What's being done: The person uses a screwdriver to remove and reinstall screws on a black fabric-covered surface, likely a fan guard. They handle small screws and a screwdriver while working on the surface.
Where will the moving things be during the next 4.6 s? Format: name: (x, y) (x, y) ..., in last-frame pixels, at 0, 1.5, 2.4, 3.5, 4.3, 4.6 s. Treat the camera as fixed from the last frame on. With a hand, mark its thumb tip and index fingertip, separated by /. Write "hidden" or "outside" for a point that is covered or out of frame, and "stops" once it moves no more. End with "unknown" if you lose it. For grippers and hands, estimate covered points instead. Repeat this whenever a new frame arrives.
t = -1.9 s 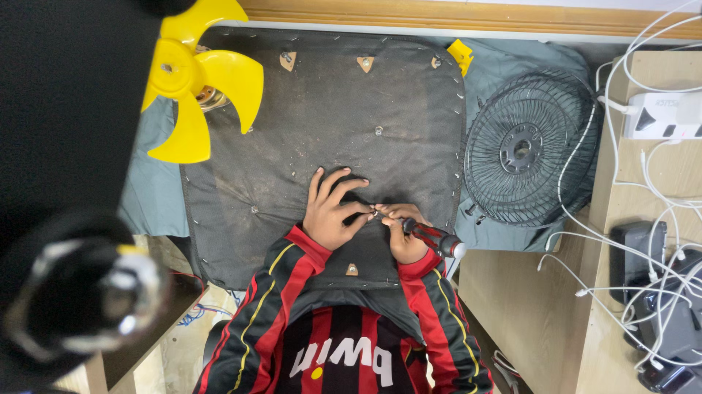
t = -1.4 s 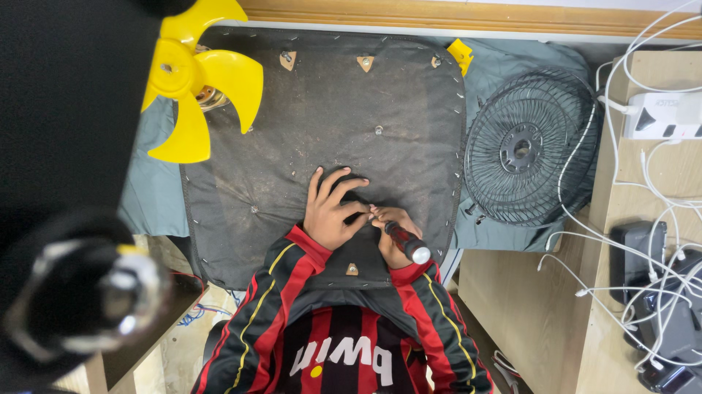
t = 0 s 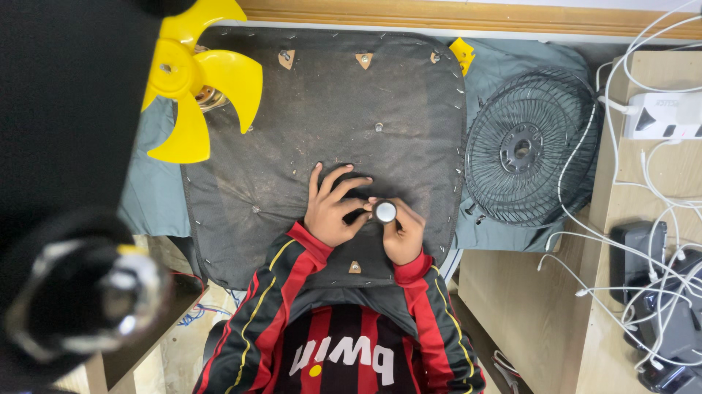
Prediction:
red and black screwdriver: (384, 211) (382, 216) (388, 205) (362, 227) (390, 218) (438, 194)
right hand: (381, 208)/(374, 202) (379, 215)/(372, 207) (381, 211)/(379, 197) (361, 214)/(369, 208) (383, 213)/(377, 210) (410, 196)/(414, 187)

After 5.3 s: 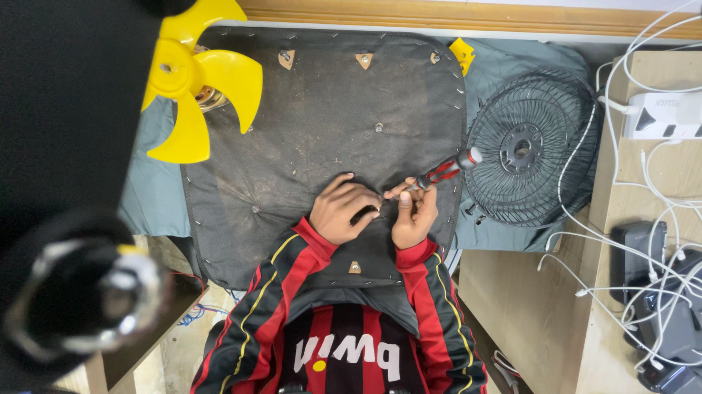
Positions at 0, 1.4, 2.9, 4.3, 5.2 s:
red and black screwdriver: (435, 175) (422, 211) (370, 227) (397, 229) (399, 215)
left hand: (376, 214)/(374, 207) (382, 210)/(374, 187) (372, 211)/(378, 191) stops
right hand: (405, 191)/(409, 181) (390, 213)/(393, 207) (374, 225)/(371, 211) (381, 223)/(375, 209) (381, 216)/(378, 210)

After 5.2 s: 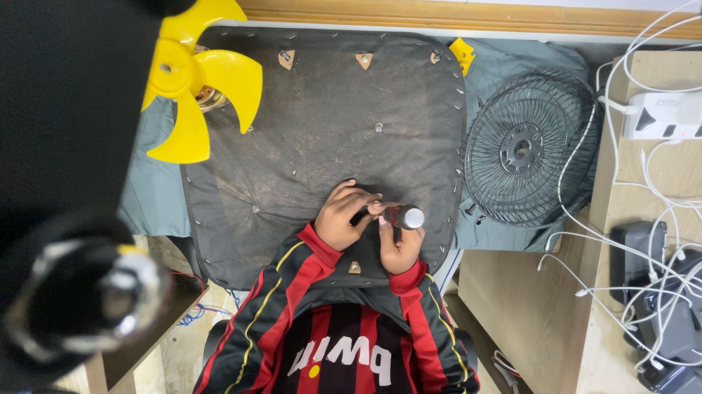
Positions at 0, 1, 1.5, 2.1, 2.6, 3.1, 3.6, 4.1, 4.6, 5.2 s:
red and black screwdriver: (399, 216) (412, 216) (358, 231) (375, 228) (374, 226) (400, 223) (426, 231) (450, 201) (444, 193) (370, 122)
small round metal part: (372, 214) (371, 211) hidden hidden hidden (372, 211) (372, 209) (370, 214) (316, 169) (312, 170)
left hand: (373, 215)/(378, 196) (371, 214)/(377, 198) (373, 219)/(377, 198) (371, 210)/(377, 194) (376, 209)/(379, 197) (374, 213)/(377, 199) (377, 212)/(378, 197) (376, 217)/(370, 208) (317, 172)/(320, 160) (308, 170)/(315, 164)
right hand: (381, 217)/(378, 211) (378, 219)/(384, 211) (367, 221)/(368, 213) (379, 218)/(375, 209) (379, 221)/(375, 210) (377, 217)/(384, 212) (390, 217)/(402, 207) (408, 199)/(418, 194) (403, 200)/(415, 184) (394, 157)/(391, 148)

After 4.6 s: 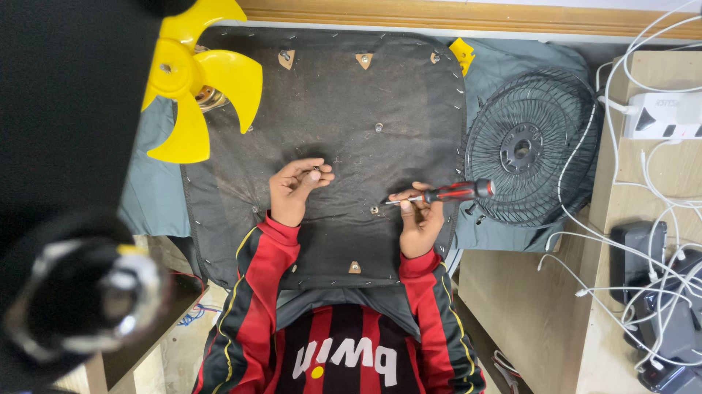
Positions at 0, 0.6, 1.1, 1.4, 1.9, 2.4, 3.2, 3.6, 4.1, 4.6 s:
red and black screwdriver: (444, 194) (370, 122) (349, 155) stops
small round metal part: (316, 170) (312, 170) (333, 177) (336, 181) stops
left hand: (317, 172)/(320, 161) (308, 171)/(315, 164) (336, 187)/(333, 167) (341, 192)/(336, 170) (340, 190)/(339, 167) (335, 186)/(337, 177) (335, 183)/(329, 183) (332, 186)/(337, 178) (331, 182)/(329, 166) (331, 183)/(332, 168)
right hand: (403, 200)/(415, 184) (394, 158)/(391, 149) (334, 193)/(341, 169) (336, 193)/(343, 178) (342, 189)/(349, 179) (342, 189)/(349, 182) (345, 189)/(346, 178) stops

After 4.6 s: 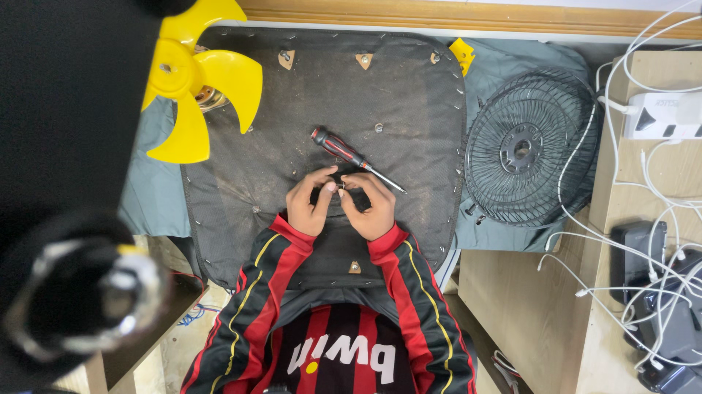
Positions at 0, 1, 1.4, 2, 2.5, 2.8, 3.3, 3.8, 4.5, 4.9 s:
red and black screwdriver: (350, 154) (350, 154) (350, 154) (376, 152) (379, 159) (364, 160) (351, 169) (343, 172) (351, 176) (355, 170)
small round metal part: (339, 185) (342, 183) (326, 176) (308, 154) (309, 150) stops
left hand: (331, 183)/(332, 168) (338, 185)/(339, 175) (326, 180)/(324, 165) (309, 154)/(314, 145) (308, 152)/(306, 136) (313, 152)/(311, 138) (313, 155)/(292, 120) (313, 154)/(297, 125) stops
right hand: (344, 191)/(346, 176) (351, 185)/(351, 180) (375, 174)/(381, 158) (398, 175)/(391, 173) (396, 179)/(395, 184) (385, 179)/(388, 182) (372, 187)/(377, 184) (367, 188)/(373, 185) (373, 189)/(377, 187) (376, 188)/(380, 184)

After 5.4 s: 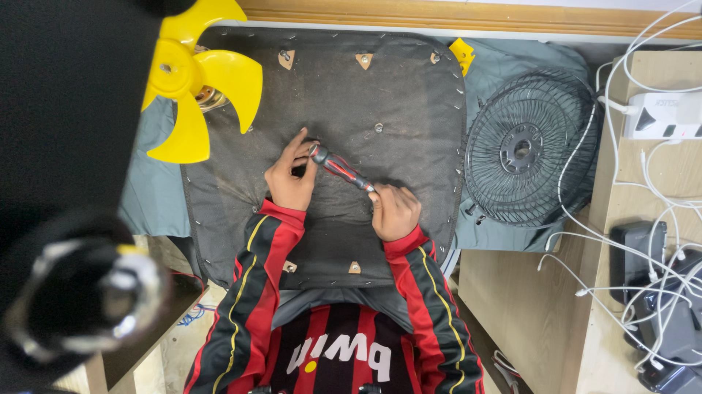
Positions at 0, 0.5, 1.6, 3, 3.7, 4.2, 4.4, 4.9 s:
red and black screwdriver: (350, 174) (345, 168) (417, 151) (402, 157) (401, 156) (400, 152) stops
left hand: (314, 153)/(304, 127) (314, 155)/(293, 122) (317, 152)/(311, 135) (316, 150)/(313, 137) (312, 157)/(310, 149) (309, 158)/(310, 144) (308, 161)/(316, 148) (302, 150)/(301, 138)
right hand: (371, 189)/(375, 187) (367, 189)/(372, 186) (408, 179)/(402, 178) (365, 159)/(362, 157) stops

